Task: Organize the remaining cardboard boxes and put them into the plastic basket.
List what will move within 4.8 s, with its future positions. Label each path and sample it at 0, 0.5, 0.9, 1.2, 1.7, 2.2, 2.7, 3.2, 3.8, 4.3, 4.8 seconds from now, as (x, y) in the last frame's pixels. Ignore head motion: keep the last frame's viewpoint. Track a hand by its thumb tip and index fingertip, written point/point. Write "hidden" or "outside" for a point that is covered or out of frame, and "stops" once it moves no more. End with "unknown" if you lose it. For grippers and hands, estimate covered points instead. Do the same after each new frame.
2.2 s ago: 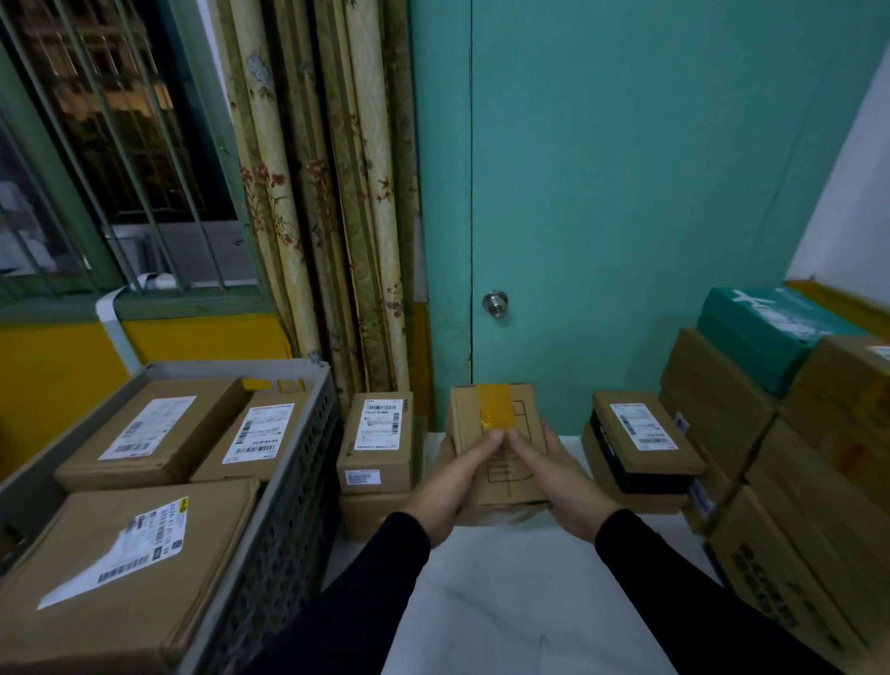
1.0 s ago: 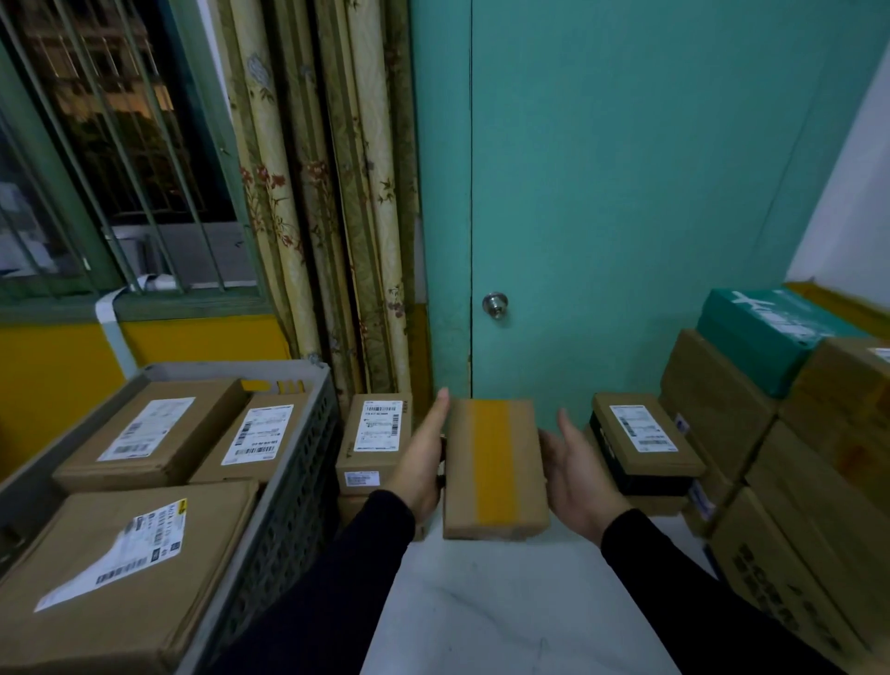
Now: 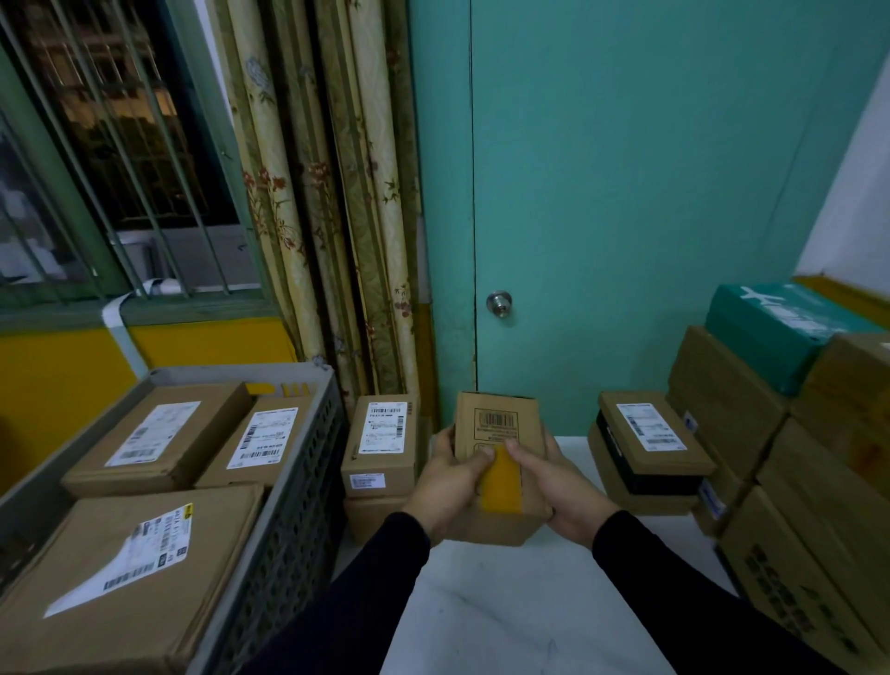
cardboard box with yellow tape: (498, 468) (496, 465) (490, 448) (484, 442) (453, 439) (395, 412) (378, 410) stops
left hand: (494, 446)/(469, 421) (487, 445)/(463, 421) (449, 420)/(452, 411) (426, 413)/(426, 404) (408, 405)/(416, 418) (363, 396)/(350, 406) (355, 400)/(326, 423) (349, 398)/(330, 428) (518, 433)/(503, 454) (614, 451)/(597, 466) (644, 439)/(632, 440)
right hand: (504, 439)/(507, 417) (513, 423)/(501, 414) (515, 418)/(497, 436) (515, 430)/(509, 435) (492, 423)/(478, 424) (420, 404)/(421, 388) (402, 401)/(411, 388) (431, 402)/(444, 397) (604, 439)/(605, 440) (691, 464)/(687, 468) (670, 454)/(688, 451)

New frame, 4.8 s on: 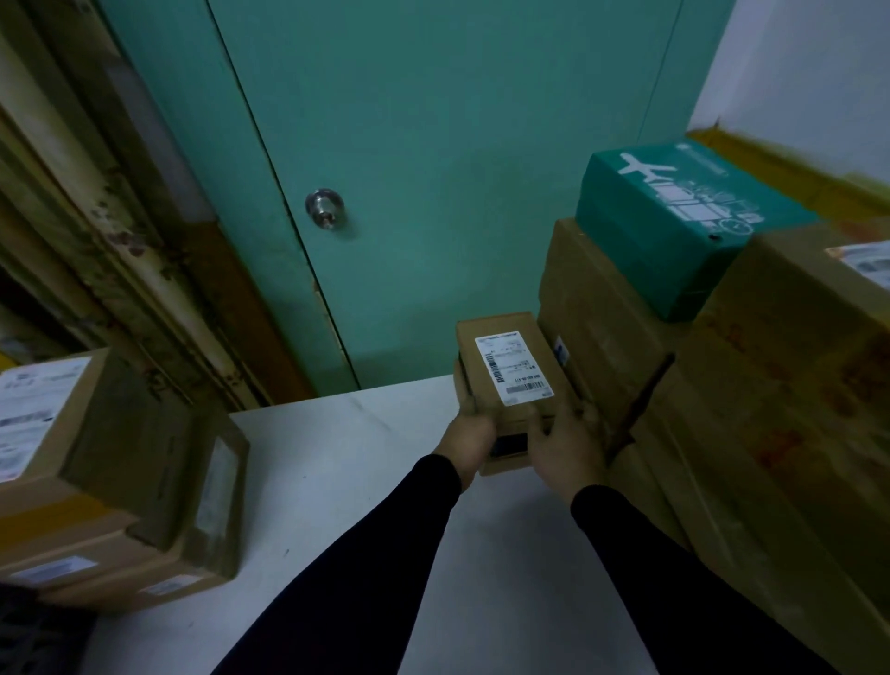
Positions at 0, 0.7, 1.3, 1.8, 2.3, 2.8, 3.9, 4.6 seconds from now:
flat brown cardboard box: (513, 370) (423, 412) (245, 567) (240, 592) (258, 560) (250, 566) (242, 647) (234, 652)
left hand: (497, 401)/(488, 396) (383, 418)/(397, 397) (183, 579)/(199, 559) (164, 619)/(182, 579) (186, 667)/(188, 564) (197, 630)/(187, 571) (139, 582)/(153, 564) (151, 610)/(144, 573)
right hand: (534, 408)/(558, 393) (453, 404)/(458, 381) (236, 576)/(271, 539) (233, 606)/(271, 566) (241, 636)/(280, 549) (226, 616)/(287, 537) (248, 549)/(274, 524) (253, 550)/(293, 518)

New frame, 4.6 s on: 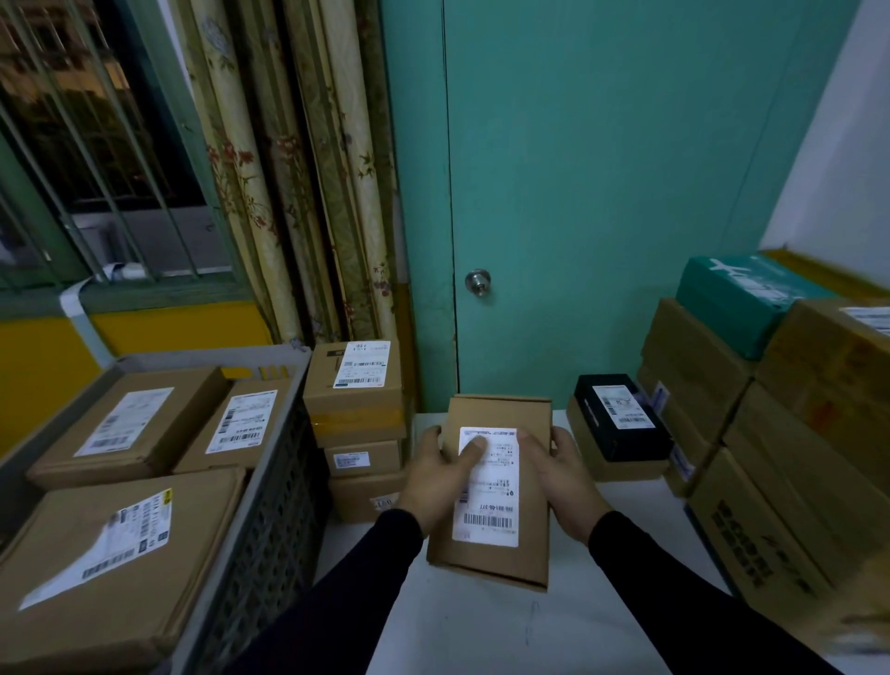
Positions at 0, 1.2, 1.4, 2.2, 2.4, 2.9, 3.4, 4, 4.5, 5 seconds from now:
flat brown cardboard box: (494, 490) (497, 448) (496, 447) (500, 435) (501, 435) (503, 437) (490, 452) (495, 483) (493, 469) (491, 459)
left hand: (485, 435)/(467, 428) (480, 429)/(467, 434) (479, 426)/(467, 431) (469, 463)/(439, 425) (484, 450)/(457, 427) (488, 441)/(463, 422) (470, 421)/(446, 415) (477, 416)/(466, 412) (506, 433)/(447, 395) (526, 446)/(476, 413)
right hand: (517, 428)/(523, 428) (501, 434)/(518, 437) (500, 434)/(517, 436) (519, 439)/(542, 411) (515, 433)/(525, 415) (510, 440)/(526, 416) (500, 456)/(509, 429) (511, 419)/(514, 413) (517, 410)/(522, 411) (498, 390)/(486, 399)

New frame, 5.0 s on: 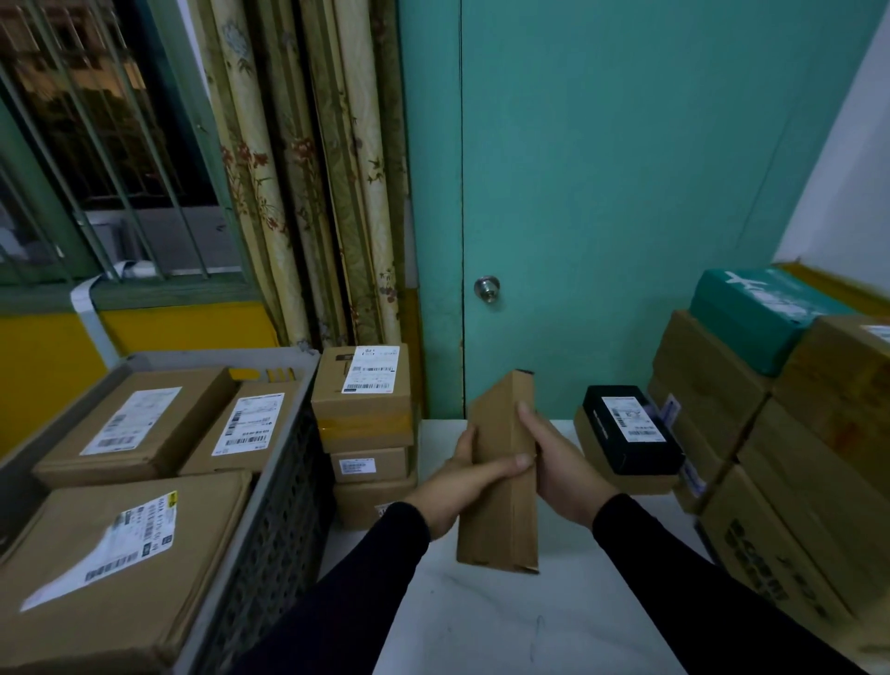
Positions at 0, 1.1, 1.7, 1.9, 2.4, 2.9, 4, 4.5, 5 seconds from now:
flat brown cardboard box: (501, 470) (510, 470) (518, 467) (518, 461) (510, 463) (512, 461) (506, 463) (482, 466) (471, 459)
left hand: (539, 458)/(485, 422) (508, 441)/(458, 421) (535, 461)/(521, 432) (532, 436)/(529, 437) (532, 449)/(526, 436) (539, 443)/(533, 437) (462, 478)/(471, 477) (449, 481)/(454, 483) (462, 502)/(449, 485)
right hand: (511, 400)/(496, 409) (538, 412)/(523, 412) (505, 415)/(528, 397) (525, 408)/(522, 401) (517, 410)/(507, 410) (524, 407)/(514, 410) (528, 439)/(519, 446) (511, 491)/(512, 488) (499, 491)/(494, 488)

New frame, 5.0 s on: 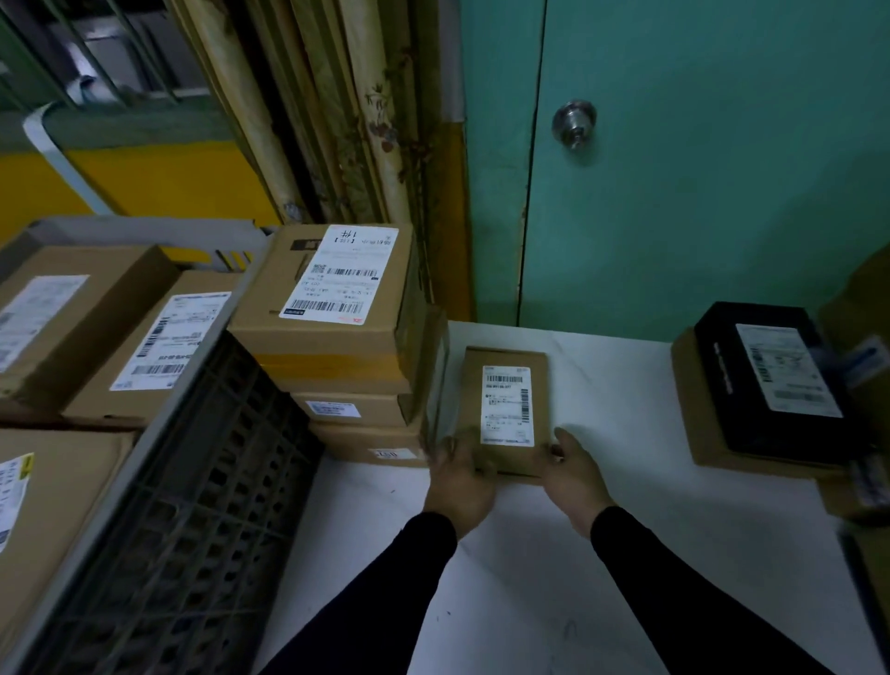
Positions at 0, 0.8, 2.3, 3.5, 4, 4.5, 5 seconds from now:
flat brown cardboard box: (503, 412) (496, 411) (474, 400) stops
black box with white label: (779, 381) (779, 381) (705, 393) (546, 499) (556, 467) (547, 474) (515, 509)
left hand: (487, 458)/(474, 427) (516, 453)/(500, 417) (683, 376)/(672, 358) (525, 507)/(502, 470) (511, 547)/(478, 441) (522, 520)/(486, 449) (499, 470)/(476, 432)
right hand: (541, 448)/(536, 442) (553, 445)/(563, 425) (761, 391)/(753, 369) (572, 500)/(571, 491) (554, 547)/(581, 463) (546, 539)/(576, 465) (518, 601)/(544, 495)

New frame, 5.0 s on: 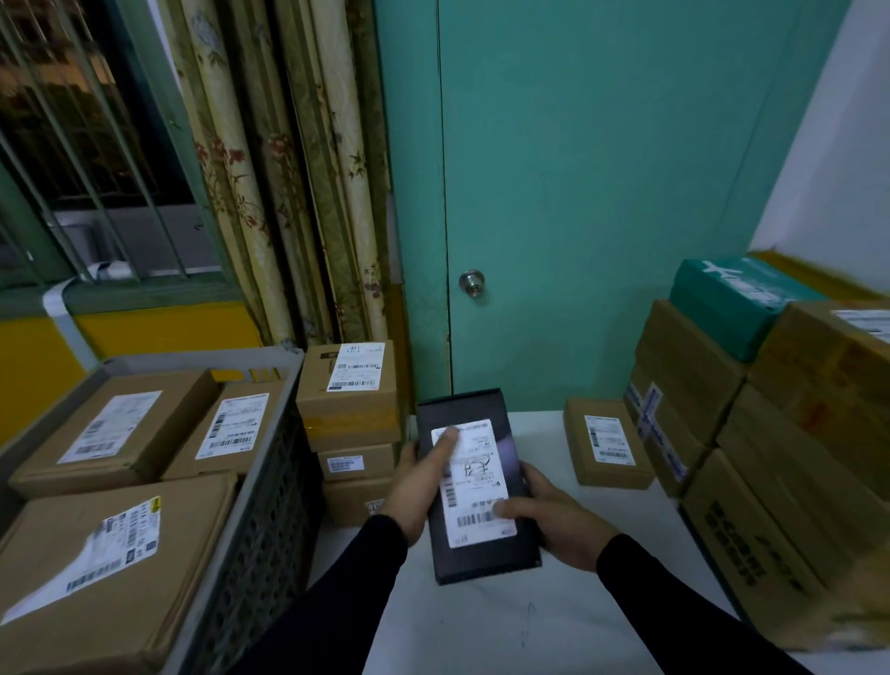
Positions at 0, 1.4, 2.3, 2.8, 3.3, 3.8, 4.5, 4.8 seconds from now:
black box with white label: (477, 484) (489, 496) (489, 472) (492, 459) (496, 448) (497, 449) (492, 479) (491, 481)
left hand: (466, 429)/(449, 436) (455, 424)/(468, 457) (481, 449)/(464, 449) (473, 464)/(474, 448) (482, 446)/(456, 421) (480, 451)/(459, 424) (477, 415)/(467, 419) (475, 416)/(469, 421)
right hand: (486, 509)/(491, 465) (496, 478)/(497, 444) (497, 462)/(507, 450) (517, 462)/(505, 432) (498, 444)/(506, 419) (499, 450)/(509, 422) (502, 416)/(500, 421) (499, 420)/(501, 425)

